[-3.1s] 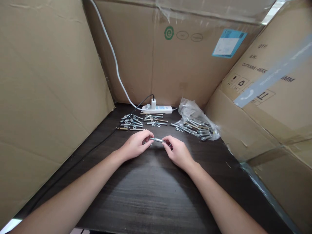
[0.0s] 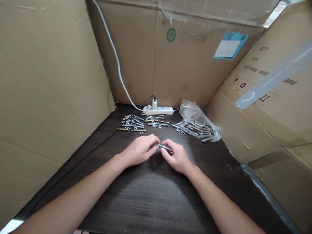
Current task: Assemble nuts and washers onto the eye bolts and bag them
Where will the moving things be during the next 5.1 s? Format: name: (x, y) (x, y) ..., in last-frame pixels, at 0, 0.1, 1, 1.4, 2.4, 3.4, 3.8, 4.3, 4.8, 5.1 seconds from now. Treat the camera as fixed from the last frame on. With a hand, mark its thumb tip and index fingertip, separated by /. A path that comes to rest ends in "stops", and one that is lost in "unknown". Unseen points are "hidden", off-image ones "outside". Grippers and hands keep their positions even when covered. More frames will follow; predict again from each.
silver hex nut: hidden hidden (151, 144) (158, 147) (160, 147) stops

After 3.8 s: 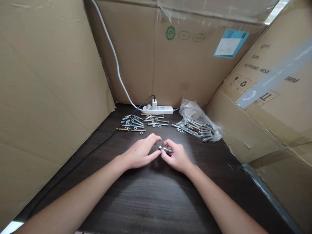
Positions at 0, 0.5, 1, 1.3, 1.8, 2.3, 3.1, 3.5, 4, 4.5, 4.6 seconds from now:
left hand: (159, 151)/(162, 145) (159, 152)/(163, 146) (158, 153)/(162, 148) (158, 149)/(160, 151) (159, 149)/(160, 151) (159, 152)/(162, 148) stops

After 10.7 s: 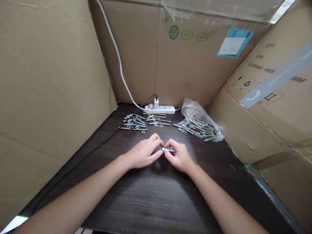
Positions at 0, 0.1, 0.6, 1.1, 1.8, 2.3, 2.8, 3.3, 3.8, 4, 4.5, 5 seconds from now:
silver sleeved bolt: (168, 150) (169, 150) (168, 150) (168, 148) (167, 147) (165, 143) (212, 125) (205, 119) (210, 126) (210, 126) hidden hidden
silver hex nut: (163, 149) (163, 149) (163, 149) (163, 147) (162, 147) (161, 142) hidden hidden hidden hidden hidden hidden
left hand: (162, 152)/(164, 149) (163, 151)/(163, 151) (161, 153)/(164, 149) (163, 150)/(162, 153) (161, 150)/(160, 149) (159, 147)/(160, 144) (156, 143)/(159, 142) (154, 142)/(157, 142) (154, 143)/(158, 144) (153, 143)/(157, 144) (151, 140)/(154, 142) (148, 136)/(151, 138)
right hand: (165, 152)/(166, 152) (165, 151)/(166, 151) (165, 152)/(166, 151) (166, 152)/(167, 151) (167, 149)/(166, 150) (167, 147)/(164, 146) (207, 125)/(206, 123) (205, 120)/(204, 119) (209, 126)/(208, 125) (213, 127)/(209, 125) (190, 133)/(187, 132) (173, 126)/(171, 125)

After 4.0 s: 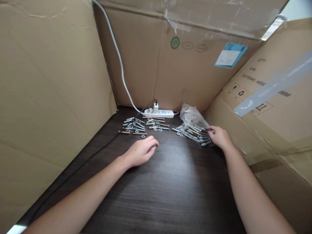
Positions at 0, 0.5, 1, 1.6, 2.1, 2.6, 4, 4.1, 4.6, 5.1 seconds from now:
long silver bolt: (162, 128) (162, 128) (162, 128) (162, 128) (160, 130) (160, 134) (163, 134) (163, 135) (169, 129) (168, 130)
left hand: (153, 148)/(157, 149) (151, 146)/(154, 147) (148, 141)/(151, 143) (149, 130)/(150, 128) (153, 130)/(153, 129) (159, 131)/(160, 129) (161, 141)/(165, 128) (161, 141)/(165, 128) (156, 137)/(162, 133) (161, 139)/(161, 138)
right hand: (210, 132)/(206, 130) (188, 138)/(185, 137) (172, 131)/(170, 130) (169, 130)/(167, 129) (169, 131)/(166, 130) (161, 138)/(160, 138) (162, 137)/(160, 138) (161, 137)/(160, 138) (167, 132)/(166, 131) (166, 133)/(164, 132)

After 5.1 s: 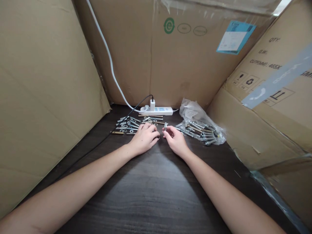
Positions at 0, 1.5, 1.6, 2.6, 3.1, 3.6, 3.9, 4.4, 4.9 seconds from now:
long silver bolt: (165, 128) (161, 131) (164, 129) (160, 133) stops
left hand: (158, 139)/(159, 138) (156, 131)/(157, 129) (155, 132)/(157, 130) (155, 129)/(156, 130) (153, 128)/(155, 129) (155, 132)/(155, 131) (156, 129)/(157, 128) (154, 131)/(158, 125) (156, 130)/(156, 129)
right hand: (163, 132)/(162, 131) (162, 135)/(159, 133) (163, 134)/(161, 132) (162, 137)/(158, 134) stops

